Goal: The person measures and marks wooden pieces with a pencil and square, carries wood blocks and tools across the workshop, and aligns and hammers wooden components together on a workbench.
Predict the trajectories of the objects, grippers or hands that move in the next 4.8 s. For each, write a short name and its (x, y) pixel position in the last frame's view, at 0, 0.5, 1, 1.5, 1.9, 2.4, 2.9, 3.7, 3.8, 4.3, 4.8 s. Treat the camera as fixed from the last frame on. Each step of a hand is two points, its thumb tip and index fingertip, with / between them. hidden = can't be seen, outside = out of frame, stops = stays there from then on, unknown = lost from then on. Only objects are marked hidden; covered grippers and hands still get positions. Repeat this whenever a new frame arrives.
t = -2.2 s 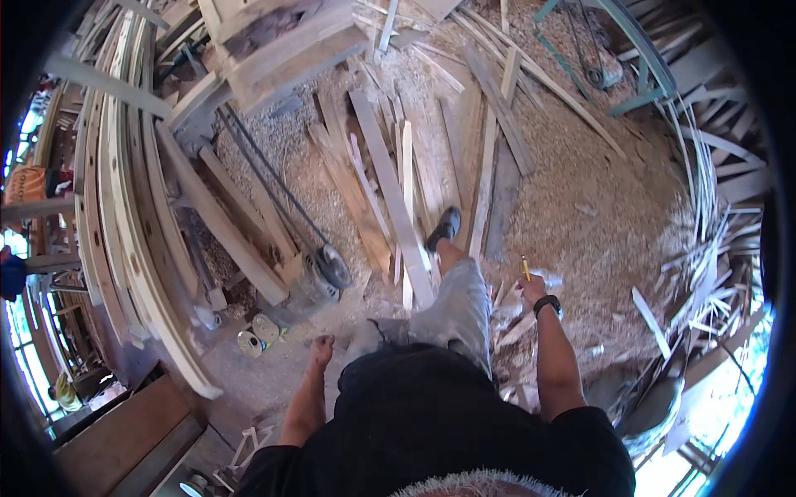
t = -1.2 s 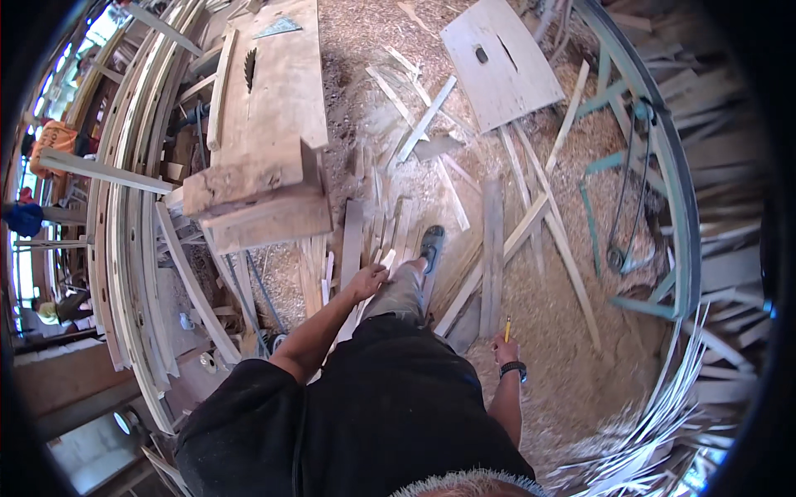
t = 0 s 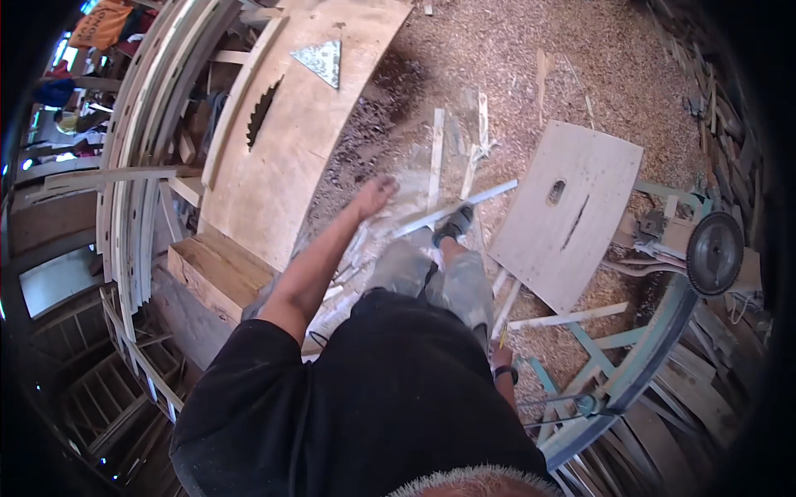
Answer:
yellow pencil: (502, 338) (575, 223) (551, 148) outside (376, 17) outside outside outside outside outside (395, 58)
metal triangle square: (321, 61) (321, 61) (321, 61) (321, 61) (315, 62) (315, 68) outside (316, 2) (328, 33) (495, 266) (516, 295)
yellow tape measure: hidden outside outside outside (384, 9) outside hidden hidden hidden hidden hidden
cross-shaped wooden marking gauge: hidden hidden outside outside outside outside outside outside (310, 21) (483, 264) (506, 291)
left hand: (395, 183)/(391, 177) (366, 237)/(359, 241) (361, 120)/(357, 122) (351, 86)/(325, 81) (342, 92)/(311, 86) (345, 79)/(341, 92) outside/(341, 6) (344, 8)/(341, 18) (355, 39)/(352, 47) (494, 251)/(499, 252) (514, 281)/(521, 280)
right hand: (492, 336)/(487, 344) (561, 223)/(556, 227) (541, 155)/(540, 160) (403, 10)/outside (386, 17)/(379, 9) outside outside outside outside outside (410, 61)/(416, 56)

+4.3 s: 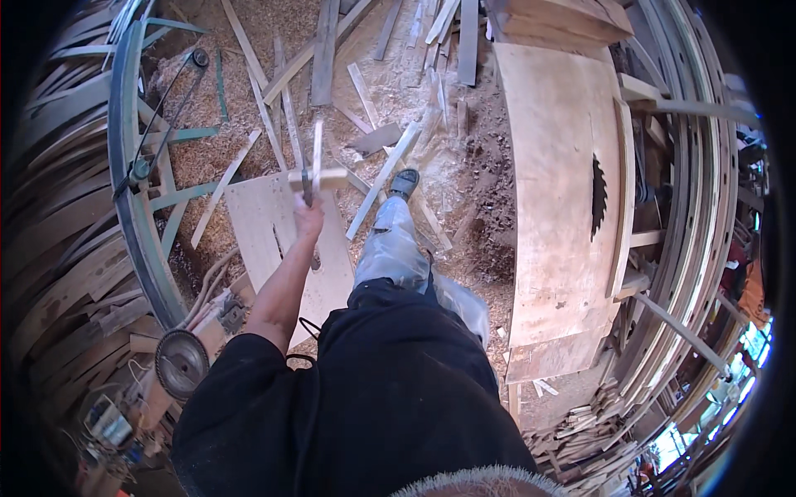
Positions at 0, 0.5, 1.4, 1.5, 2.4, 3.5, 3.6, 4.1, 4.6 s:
yellow pencil: (532, 340) (501, 296) hidden hidden outside outside outside outside hidden
metal triangle square: (306, 184) (272, 178) (265, 30) (268, 26) outside hidden hidden hidden hidden
cross-shaped wooden marking gauge: (317, 176) (282, 172) (275, 22) (277, 19) outside hidden hidden hidden hidden
left hand: (317, 190)/(313, 191) (281, 181)/(277, 187) (274, 30)/(267, 40) (275, 27)/(268, 38) outside unknown
right hand: (479, 394)/(477, 396) (487, 300)/(484, 307) (444, 121)/(443, 130) (443, 110)/(443, 119) outside outside outside outside unknown

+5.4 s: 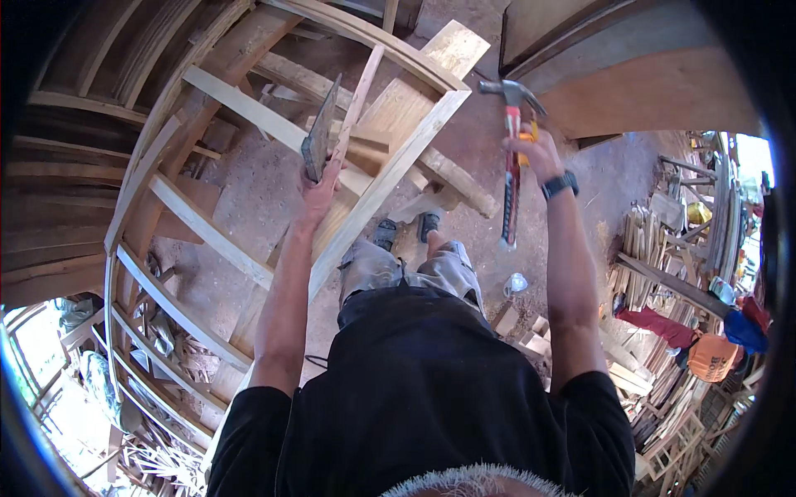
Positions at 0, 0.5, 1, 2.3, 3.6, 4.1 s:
yellow pencil: (535, 128) (481, 65) (491, 58) (487, 128) (495, 333) (539, 316)
metal triangle square: (320, 134) (326, 135) (333, 132) (291, 235) hidden hidden
yellow tape measure: (525, 147) hidden hidden (402, 109) (402, 109) hidden
claw hammer with red and black handle: (512, 152) (494, 88) (485, 90) (485, 90) (485, 90) (454, 82)
cross-shaped wooden marking gauge: (348, 132) (365, 134) (364, 137) (352, 133) (352, 133) hidden
left hand: (339, 157)/(339, 153) (335, 161)/(337, 155) (332, 157)/(328, 157) (262, 256)/(271, 219) (460, 136)/(476, 111) (461, 94)/(479, 89)
right hand: (509, 139)/(512, 140) (477, 82)/(483, 81) (479, 67)/(489, 68) (490, 124)/(479, 130) (493, 337)/(492, 331) (535, 326)/(536, 320)

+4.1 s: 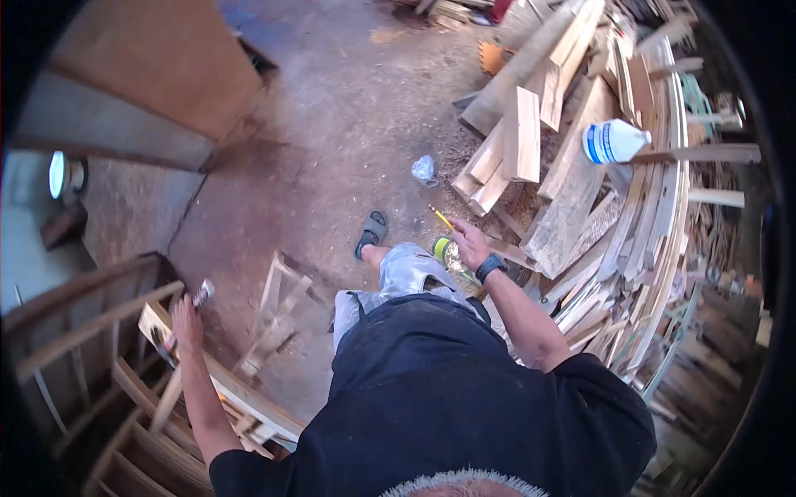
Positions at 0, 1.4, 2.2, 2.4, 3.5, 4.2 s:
yellow pencil: (443, 219) hidden (564, 21) (575, 25) (607, 53) (596, 47)
claw hammer with red and black handle: (187, 317) (484, 0) (582, 44) (596, 65) (622, 100) (610, 97)
left hand: (196, 307)/(187, 290) outside/(501, 1) (576, 21)/(576, 33) (586, 26)/(586, 36) (615, 49)/(611, 56) (606, 42)/(603, 51)
right hand: (452, 231)/(448, 220) (446, 12)/(446, 14) (561, 24)/(556, 25) (587, 56)/(578, 53) (630, 103)/(618, 106) (615, 101)/(607, 101)

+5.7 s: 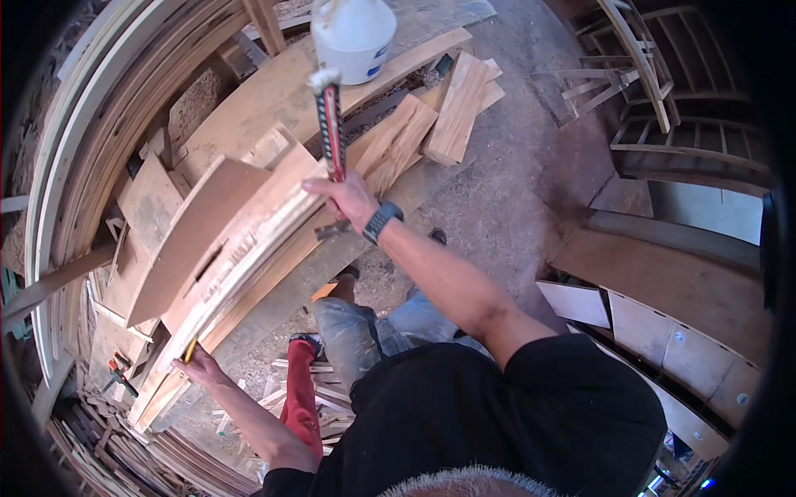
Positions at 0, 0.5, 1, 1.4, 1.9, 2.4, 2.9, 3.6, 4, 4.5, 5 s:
yellow pencil: (190, 349) (236, 316) (340, 168) (478, 175) (537, 158) (559, 207) (575, 286) (557, 381) (542, 416) (517, 408) (490, 417)
claw hammer with red and black handle: (332, 149) (560, 241) (565, 361) (542, 387) (540, 359) (501, 385) (458, 414) (447, 446) (450, 440) (441, 446) (424, 478)
long wooden assembly with upright plywood panel: (230, 248) (414, 238) (502, 250) (539, 271) (555, 268) (544, 300) (529, 356) (512, 417) (499, 434) (479, 429) (455, 446)
left hand: (169, 357)/(172, 340) (204, 312)/(208, 283) (333, 133)/(356, 127) (493, 145)/(496, 150) (557, 152)/(547, 159) (578, 209)/(563, 211) (590, 294)/(578, 289) (563, 389)/(555, 386) (546, 424)/(539, 420) (521, 417)/(516, 413) (497, 422)/(488, 422)
right hand: (309, 183)/(324, 187) (528, 247)/(527, 257) (545, 342)/(541, 344) (535, 368)/(530, 368) (545, 344)/(535, 345) (511, 371)/(500, 368) (473, 402)/(469, 395) (457, 441)/(455, 436) (457, 440)/(455, 433) (448, 444)/(447, 439) (432, 476)/(425, 472)

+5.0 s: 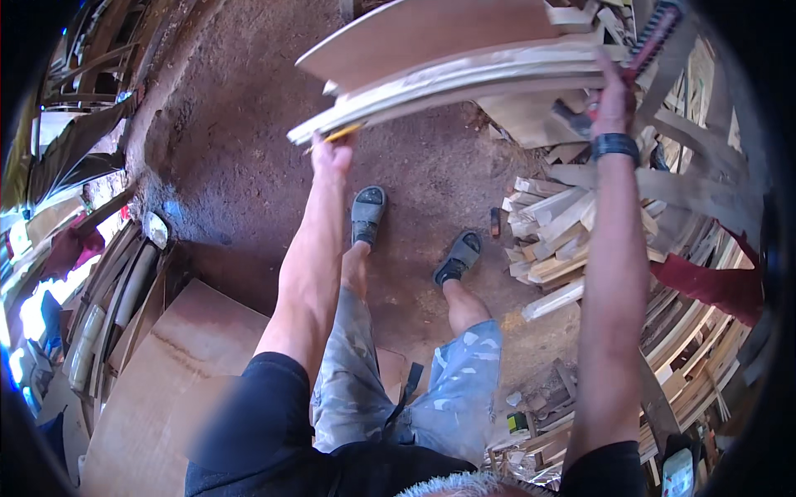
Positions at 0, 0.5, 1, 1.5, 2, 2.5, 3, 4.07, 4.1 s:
yellow pencil: (338, 134) (365, 189) (286, 267) (291, 272) (436, 306) (539, 319) (577, 358) (664, 371) (666, 369)
claw hammer with red and black handle: (628, 72) (538, 72) (484, 273) (458, 388) (441, 416) (438, 434) (495, 431) (632, 436) (634, 430)
long wooden assembly with upright plywood panel: (442, 62) (444, 5) (444, 5) (444, 5) (444, 5) (444, 5) (444, 5) hidden hidden
left hand: (309, 127)/(327, 113) (377, 163)/(383, 172) (292, 268)/(294, 275) (309, 274)/(304, 284) (442, 314)/(443, 307) (542, 326)/(529, 322) (577, 365)/(568, 357) (678, 374)/(673, 365) (678, 373)/(673, 365)
right hand: (595, 50)/(599, 61) (509, 75)/(520, 101) (475, 287)/(483, 299) (448, 389)/(445, 384) (442, 409)/(433, 404) (447, 422)/(440, 423) (507, 424)/(500, 420) (638, 434)/(636, 429) (640, 428)/(637, 424)

